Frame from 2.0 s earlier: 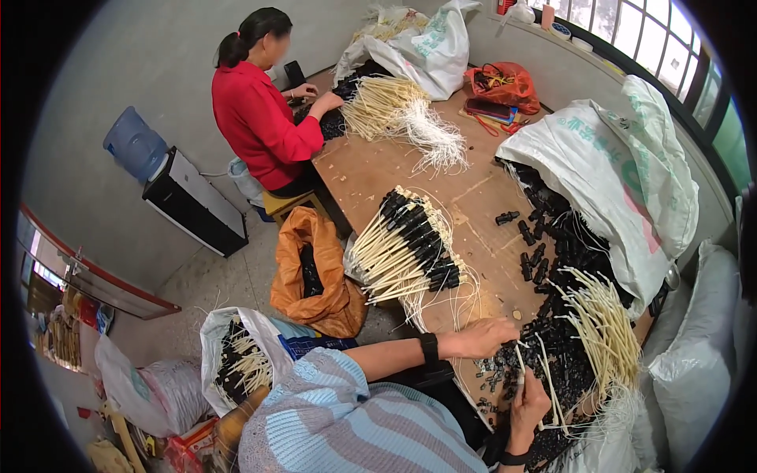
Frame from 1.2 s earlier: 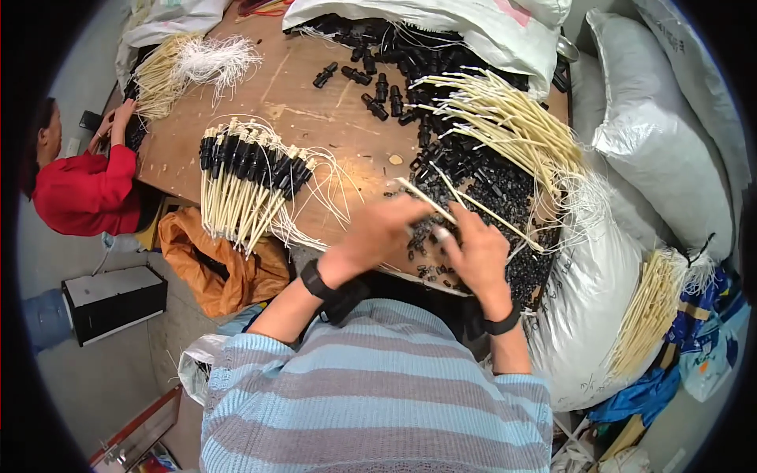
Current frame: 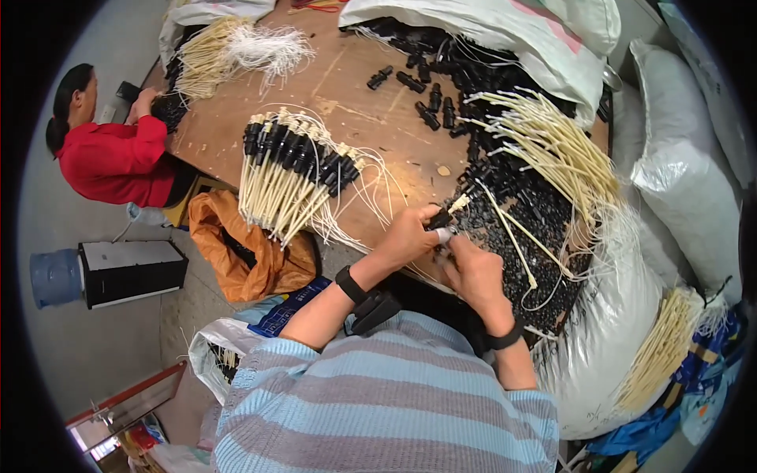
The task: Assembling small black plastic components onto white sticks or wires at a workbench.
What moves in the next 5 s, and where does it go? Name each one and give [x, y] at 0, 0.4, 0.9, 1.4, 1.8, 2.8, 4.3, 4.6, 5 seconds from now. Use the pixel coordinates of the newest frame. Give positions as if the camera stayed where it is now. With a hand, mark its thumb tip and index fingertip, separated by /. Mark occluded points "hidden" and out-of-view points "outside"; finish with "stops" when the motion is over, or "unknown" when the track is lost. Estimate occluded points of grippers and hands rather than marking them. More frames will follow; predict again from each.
cream stick with white string: [454, 207] [363, 229] [373, 233] [366, 239] [405, 268] [382, 246] [378, 221] [310, 218] [313, 208]
black plastic connector: [439, 219] [433, 227] [446, 243] [441, 252] [439, 269] hidden [462, 240] [371, 182] [343, 182]
cream stick with white string: [512, 240] [512, 240] [512, 240] [512, 240] [512, 240] [512, 240] [512, 240] [512, 240] [502, 218]
left hand: [436, 228]/[443, 217] [420, 230]/[439, 214] [429, 247]/[456, 232] [434, 252]/[445, 245] [358, 219]/[370, 200] [451, 253]/[468, 249] [445, 250]/[458, 243] [366, 183]/[368, 175] [439, 184]/[455, 169]
right hand: [443, 258]/[451, 242] [466, 246]/[465, 240] [457, 253]/[458, 243] [450, 258]/[451, 246] [457, 265]/[455, 261] [453, 252]/[446, 244] [458, 255]/[460, 244] [490, 227]/[489, 223] [516, 247]/[521, 242]

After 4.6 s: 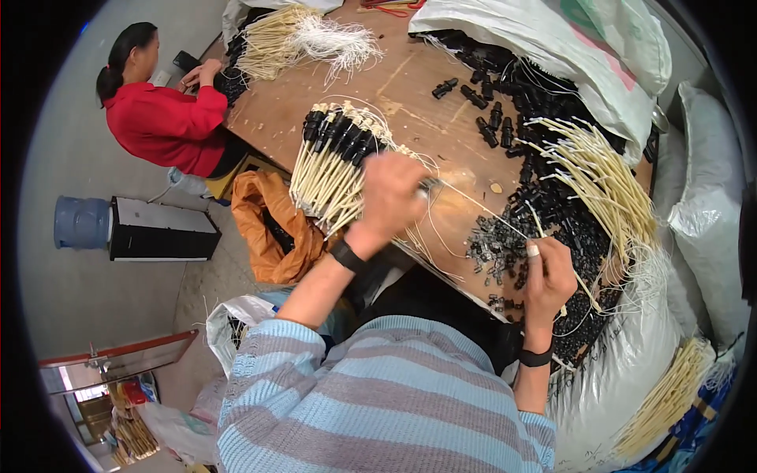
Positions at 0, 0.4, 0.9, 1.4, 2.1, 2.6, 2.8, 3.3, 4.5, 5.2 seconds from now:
black plastic connector: [423, 186] [396, 182] stops
cream stick with white string: [538, 225] [542, 241] [536, 232] [509, 237] [494, 213] [496, 242] [420, 237] [422, 241] [459, 272] [432, 242]
black plastic connector: hidden [508, 202] [483, 190] [477, 204] [476, 222] [477, 242] [485, 255] [485, 262] [490, 274] [497, 256]
left hand: [420, 185]/[424, 178] [488, 198]/[505, 186] [479, 195]/[492, 180] [468, 205]/[493, 203] [474, 233]/[477, 228] [461, 246]/[482, 231] [465, 252]/[488, 243] [476, 260]/[491, 256] [459, 213]/[473, 206] [493, 256]/[505, 247]
right hand: [532, 246]/[532, 242] [551, 271]/[557, 267] [551, 271]/[555, 256] [533, 270]/[534, 257] [512, 271]/[515, 250] [508, 267]/[509, 258] [503, 266]/[504, 260] [496, 271]/[498, 262] [508, 269]/[503, 270] [506, 261]/[508, 255]

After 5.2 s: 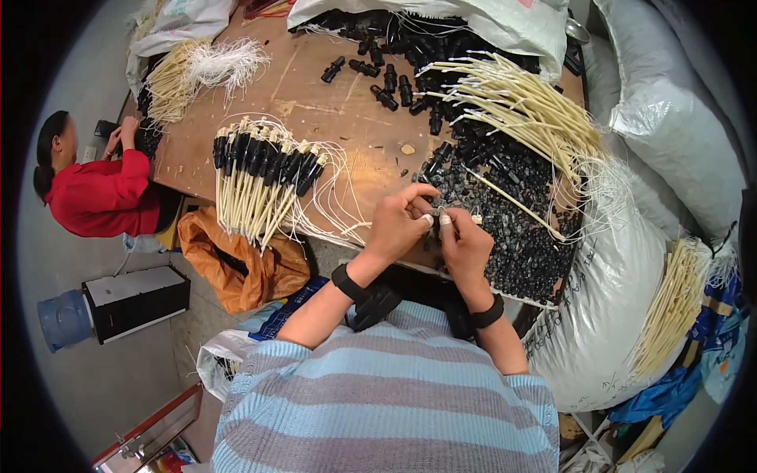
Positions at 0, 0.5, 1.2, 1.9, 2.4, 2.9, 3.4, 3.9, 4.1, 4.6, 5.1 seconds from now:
cream stick with white string: [362, 225] [364, 191] [351, 223] [342, 229] [341, 229] [338, 222] [274, 227] [285, 210] [285, 210] [285, 210] hidden
black plastic connector: [435, 218] [427, 221] [422, 223] [418, 220] [412, 222] [409, 218] [324, 170] [309, 179] stops
cream stick with white string: [516, 203] [516, 203] [516, 203] [516, 203] [516, 203] [516, 203] [516, 203] [498, 188] [493, 194] [450, 191] [377, 204]
black plastic connector: hidden hidden hidden hidden hidden hidden hidden [447, 160] [438, 153] [410, 175] [414, 184]
left hand: [428, 219]/[437, 207] [417, 215]/[423, 206] [413, 227]/[423, 212] [406, 225]/[415, 208] [403, 227]/[408, 206] [403, 224]/[406, 205] [319, 175]/[319, 163] [437, 166]/[447, 148] [430, 161]/[439, 148] [405, 186]/[426, 165] [438, 216]/[463, 209]
right hand: [444, 220]/[444, 214] [443, 224]/[452, 226] [443, 237]/[434, 218] [438, 232]/[428, 213] [436, 233]/[421, 215] [436, 238]/[421, 216] [447, 194]/[448, 187] [530, 212]/[530, 206] [522, 212]/[524, 207] [473, 218]/[468, 202] [467, 210]/[474, 201]

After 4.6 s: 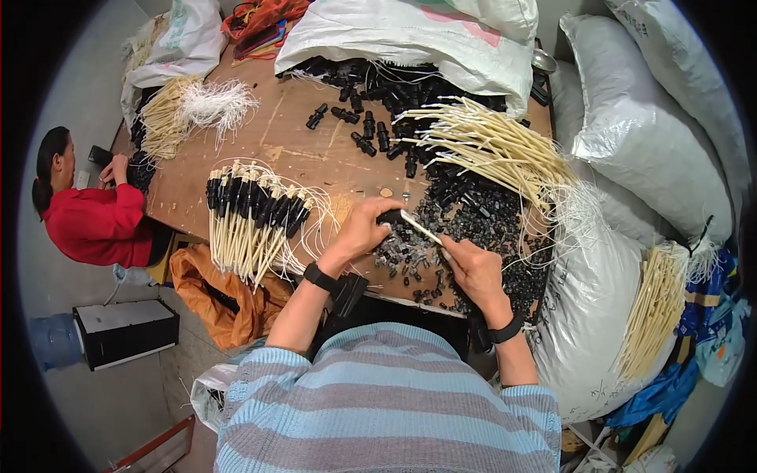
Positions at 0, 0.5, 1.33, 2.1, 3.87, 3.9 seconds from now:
cream stick with white string: [423, 231] [358, 245] [330, 254] [330, 269] [350, 235] [350, 235]
black plastic connector: [389, 216] [393, 225] [399, 239] [403, 261] [413, 246] [413, 246]
left hand: [385, 227]/[403, 207] [416, 253]/[438, 246] [383, 246]/[398, 226] [391, 256]/[402, 246] [407, 250]/[411, 240] [407, 249]/[410, 239]
right hand: [448, 253]/[443, 239] [442, 246]/[447, 238] [423, 248]/[421, 240] [416, 263]/[413, 253] [424, 252]/[424, 240] [424, 252]/[424, 241]

